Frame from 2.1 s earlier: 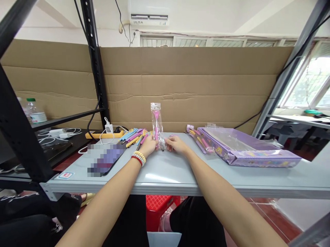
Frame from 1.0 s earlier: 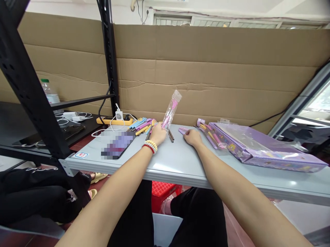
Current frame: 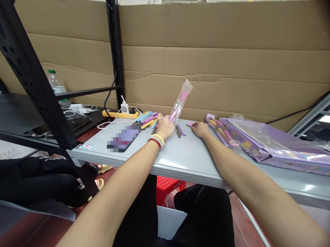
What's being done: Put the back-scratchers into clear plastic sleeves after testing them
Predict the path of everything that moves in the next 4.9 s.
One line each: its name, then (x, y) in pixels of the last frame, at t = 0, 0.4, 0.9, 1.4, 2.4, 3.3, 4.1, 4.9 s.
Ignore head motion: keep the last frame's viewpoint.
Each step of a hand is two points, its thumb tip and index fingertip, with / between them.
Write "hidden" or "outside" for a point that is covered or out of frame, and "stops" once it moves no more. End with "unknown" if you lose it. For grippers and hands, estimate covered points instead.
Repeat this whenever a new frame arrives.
pink back-scratcher in clear sleeve: (179, 104) (179, 105) (183, 108) (185, 112) (189, 117) (188, 117) stops
purple paper label: (210, 117) (205, 116) (197, 114) (210, 112) (206, 120) (209, 117) (220, 112) (219, 114)
left hand: (171, 123)/(173, 118) (170, 123)/(172, 119) (169, 124)/(172, 119) (168, 124)/(171, 121) (168, 126)/(172, 124) (168, 126)/(172, 124) (169, 127)/(174, 126) (168, 126)/(172, 123)
right hand: (192, 127)/(191, 126) (197, 118)/(194, 117) (206, 110)/(201, 113) (212, 114)/(213, 111) (206, 115)/(208, 117) (206, 117)/(210, 119) (220, 114)/(225, 117) (221, 117)/(221, 114)

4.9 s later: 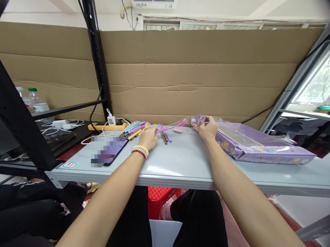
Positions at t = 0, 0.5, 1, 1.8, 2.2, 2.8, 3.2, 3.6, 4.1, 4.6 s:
pink back-scratcher in clear sleeve: (172, 127) (172, 126) (172, 128) (171, 127) (172, 127) (171, 127) (171, 127) (174, 129) (175, 120) (164, 114)
purple paper label: (200, 119) (200, 120) (199, 121) (195, 122) (191, 122) (190, 123) (191, 122) (194, 124) (192, 111) (165, 91)
left hand: (154, 134)/(158, 132) (154, 135)/(158, 132) (155, 135)/(159, 133) (154, 134)/(158, 131) (154, 135)/(158, 132) (155, 135)/(158, 132) (155, 135)/(159, 132) (156, 135)/(160, 133) (157, 132)/(160, 128) (166, 135)/(167, 133)
right hand: (201, 121)/(200, 119) (201, 121)/(199, 117) (198, 122)/(199, 122) (194, 122)/(193, 123) (189, 124)/(193, 124) (192, 127)/(192, 123) (193, 121)/(189, 119) (192, 122)/(195, 125) (193, 119)/(198, 114) (161, 141)/(161, 138)

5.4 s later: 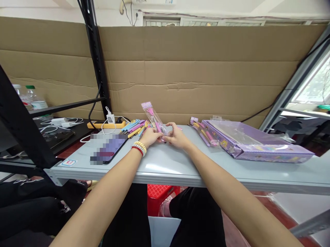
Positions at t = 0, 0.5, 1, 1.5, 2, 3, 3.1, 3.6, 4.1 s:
pink back-scratcher in clear sleeve: (155, 121) (159, 121) (179, 116) (187, 134) (189, 131) (187, 133) stops
purple paper label: (147, 106) (151, 104) (175, 105) (181, 125) (185, 124) hidden hidden hidden (184, 125)
left hand: (164, 135)/(162, 136) (167, 136)/(166, 138) (159, 130)/(160, 132) (159, 133)/(161, 133) (159, 134)/(161, 134) (143, 132)/(139, 132) (143, 132)/(140, 132) (147, 133)/(145, 133) (151, 131)/(145, 131)
right hand: (162, 138)/(163, 129) (159, 143)/(171, 142) (184, 129)/(188, 133) (192, 140)/(194, 140) (194, 139)/(196, 141) (178, 130)/(177, 132) (177, 131)/(176, 133) (173, 133)/(173, 136) (162, 139)/(163, 140)

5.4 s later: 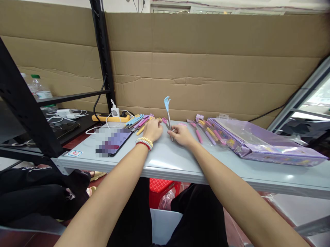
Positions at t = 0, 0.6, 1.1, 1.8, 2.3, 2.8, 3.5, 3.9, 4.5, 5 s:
blue back-scratcher with metal shaft: (169, 115) (169, 115) (170, 114) (170, 115) (184, 112) (199, 117) (201, 118) (202, 118) (201, 118) (198, 118)
blue handle grip: (152, 134) (152, 134) (152, 134) (152, 134) (152, 134) (171, 120) (174, 128) (171, 124) (168, 125) (168, 128)
left hand: (160, 125)/(162, 124) (150, 129)/(147, 129) (149, 129)/(147, 129) (148, 129)/(145, 129) (148, 120)/(145, 122) (161, 121)/(161, 124) (166, 124)/(165, 131) (167, 125)/(167, 126) (165, 127)/(169, 125) (167, 129)/(169, 127)
right hand: (168, 132)/(171, 135) (173, 129)/(175, 133) (173, 128)/(175, 133) (174, 128)/(176, 133) (173, 126)/(177, 130) (181, 116)/(183, 120) (179, 117)/(183, 121) (181, 116)/(184, 120) (181, 117)/(183, 120) (176, 122)/(180, 124)

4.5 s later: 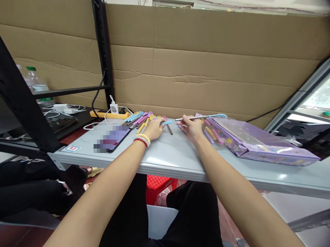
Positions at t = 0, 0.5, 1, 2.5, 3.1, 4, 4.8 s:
blue back-scratcher with metal shaft: (201, 117) (198, 116) (194, 116) (194, 127) (195, 125) (188, 128) (187, 126)
blue handle grip: (168, 123) (167, 125) (168, 126) (182, 131) (177, 129) stops
left hand: (164, 125)/(168, 123) (166, 127)/(168, 125) (170, 125)/(168, 126) (178, 134)/(172, 133) (178, 131)/(171, 133) (178, 132)/(168, 135) (177, 132)/(170, 136)
right hand: (180, 115)/(183, 119) (176, 120)/(179, 123) (177, 119)/(177, 122) (210, 116)/(205, 124) (221, 112)/(211, 121) (202, 114)/(201, 123) (194, 116)/(195, 123)

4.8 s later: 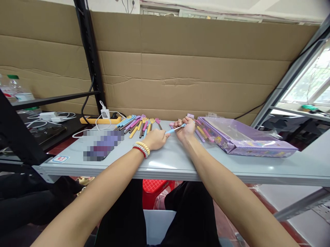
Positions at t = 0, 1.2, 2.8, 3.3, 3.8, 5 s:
blue back-scratcher with metal shaft: (178, 128) (160, 120) (160, 120) (160, 119) (159, 117) (168, 117)
blue handle grip: (170, 132) (155, 124) (155, 124) hidden hidden hidden
clear plastic sleeve: hidden (223, 125) (226, 109) (243, 64) (192, 100) (199, 119)
left hand: (169, 134)/(163, 138) (154, 125)/(155, 127) (153, 125)/(153, 130) (153, 124)/(153, 129) (152, 123)/(153, 129) (149, 120)/(151, 120)
right hand: (185, 117)/(185, 124) (222, 129)/(231, 131) (234, 125)/(234, 127) (224, 103)/(220, 104) (182, 116)/(179, 117) (184, 110)/(186, 116)

